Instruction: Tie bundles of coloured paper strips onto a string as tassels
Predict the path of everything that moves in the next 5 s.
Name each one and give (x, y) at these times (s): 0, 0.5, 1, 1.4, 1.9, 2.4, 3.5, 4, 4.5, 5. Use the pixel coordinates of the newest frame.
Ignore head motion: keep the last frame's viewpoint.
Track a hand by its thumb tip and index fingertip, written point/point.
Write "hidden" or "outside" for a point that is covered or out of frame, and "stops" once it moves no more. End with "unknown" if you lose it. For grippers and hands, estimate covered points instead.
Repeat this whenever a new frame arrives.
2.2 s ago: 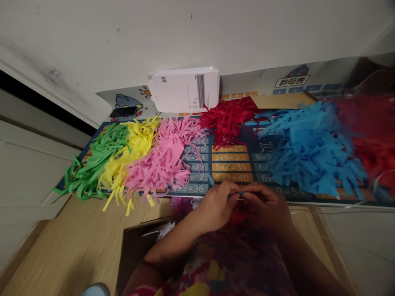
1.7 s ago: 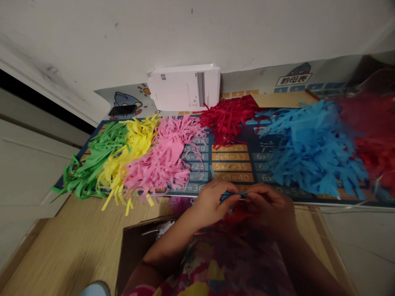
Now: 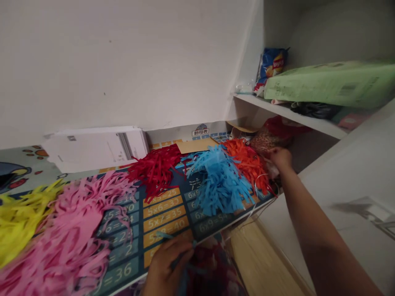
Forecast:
blue paper tassel: (183, 270) outside outside outside outside hidden hidden hidden hidden hidden
white string: (258, 183) (199, 232) (199, 240) (195, 248) (229, 223) (222, 166) (247, 173) stops
left hand: (190, 253)/(194, 251) (172, 254)/(170, 251) (160, 257)/(159, 254) (177, 261)/(172, 260) (194, 295)/outside outside (156, 173)/(157, 173) (160, 174)/(159, 173) (158, 175)/(156, 173) (163, 164)/(159, 163)
right hand: (268, 146)/(269, 151) (194, 241)/(194, 241) (189, 254)/(189, 258) (182, 263)/(178, 247) unknown

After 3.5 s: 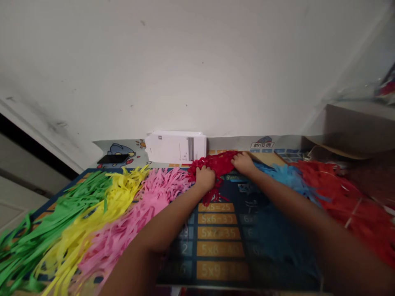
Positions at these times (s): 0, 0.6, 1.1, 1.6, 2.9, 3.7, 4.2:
dark red fringed paper tassel: (217, 169) (219, 168) (216, 170) (220, 171) (199, 160) (206, 231) (255, 250)
left hand: (213, 175)/(213, 175) (216, 177)/(215, 175) (214, 178)/(212, 175) (223, 169)/(217, 166) (167, 118)/(169, 118) (186, 257)/(192, 259) (234, 257)/(234, 255)
right hand: (235, 162)/(234, 163) (230, 163)/(230, 162) (221, 173)/(223, 170) (226, 164)/(228, 167) (224, 173)/(224, 177) unknown

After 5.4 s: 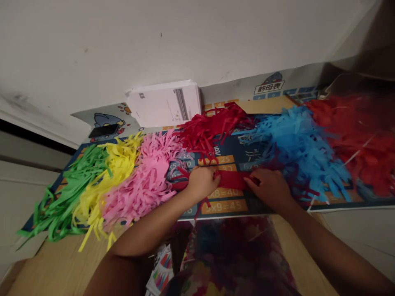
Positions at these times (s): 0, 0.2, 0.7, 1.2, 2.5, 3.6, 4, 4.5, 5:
left hand: (218, 175)/(217, 177) (218, 176)/(215, 178) (220, 174)/(219, 169) (223, 187)/(223, 182) (212, 180)/(209, 185) (221, 182)/(217, 181) (213, 183)/(216, 183) (212, 182)/(210, 184) (211, 179)/(208, 183)
right hand: (246, 177)/(252, 183) (246, 176)/(252, 183) (247, 176)/(251, 177) (254, 187)/(249, 186) (240, 174)/(246, 178) (237, 177)/(239, 180) (238, 178)/(235, 180) (245, 177)/(244, 179) (243, 175)/(247, 178)

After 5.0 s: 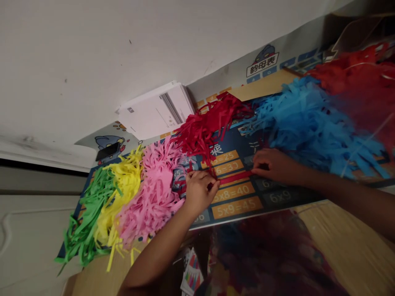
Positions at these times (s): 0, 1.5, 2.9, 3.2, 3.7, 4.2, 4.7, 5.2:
dark red fringed paper tassel: (235, 177) (235, 182) (234, 179) (238, 210) (253, 259) (246, 245) (229, 249) (226, 255)
left hand: (218, 181)/(215, 186) (221, 188)/(224, 185) (232, 182)/(231, 183) (233, 210)/(237, 205) (238, 228)/(242, 227) (238, 227)/(242, 226) (215, 216)/(221, 217) (216, 218)/(221, 220)
right hand: (251, 170)/(257, 172) (252, 175)/(250, 178) (238, 178)/(240, 180) (238, 198)/(242, 202) (243, 236)/(247, 224) (240, 221)/(245, 223) (226, 127)/(227, 126) (232, 133)/(232, 131)

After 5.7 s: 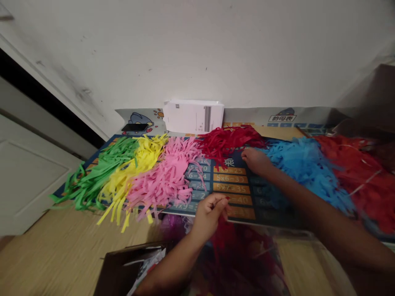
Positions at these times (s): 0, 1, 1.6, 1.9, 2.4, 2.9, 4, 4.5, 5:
dark red fringed paper tassel: (226, 234) (243, 229) (245, 234) (244, 234) (245, 236) (244, 236) (258, 227) (269, 233) (264, 231)
left hand: (228, 198)/(227, 203) (243, 212)/(246, 218) (243, 216)/(245, 221) (245, 216)/(246, 220) (247, 218)/(248, 221) (245, 219)/(248, 216) (258, 216)/(260, 216) (266, 216)/(270, 215) (261, 215)/(266, 213)
right hand: (243, 161)/(241, 162) (250, 212)/(251, 215) (250, 217)/(252, 219) (251, 217)/(255, 221) (251, 219)/(254, 222) (249, 220)/(248, 217) (266, 218)/(261, 218) (273, 217)/(269, 215) (267, 218)/(265, 215)

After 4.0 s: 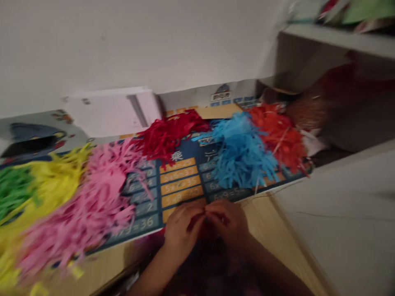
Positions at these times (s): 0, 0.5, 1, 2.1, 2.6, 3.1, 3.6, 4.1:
dark red fringed paper tassel: (204, 226) (214, 227) (211, 226) (204, 224) (181, 247) (169, 266) (176, 262) (187, 249)
white string: (276, 150) (276, 150) (276, 150) (281, 142) (210, 184) (202, 184) stops
left hand: (203, 213)/(205, 212) (210, 210)/(214, 207) (206, 211)/(210, 207) (200, 206)/(200, 214) (186, 213)/(186, 208) (177, 229)/(177, 221) (182, 227)/(182, 220) (188, 229)/(182, 222)
right hand: (210, 211)/(206, 214) (218, 206)/(214, 206) (215, 208)/(212, 206) (270, 105)/(273, 109) (203, 218)/(203, 227) (190, 230)/(193, 241) (191, 224)/(192, 236) (191, 227)/(196, 236)

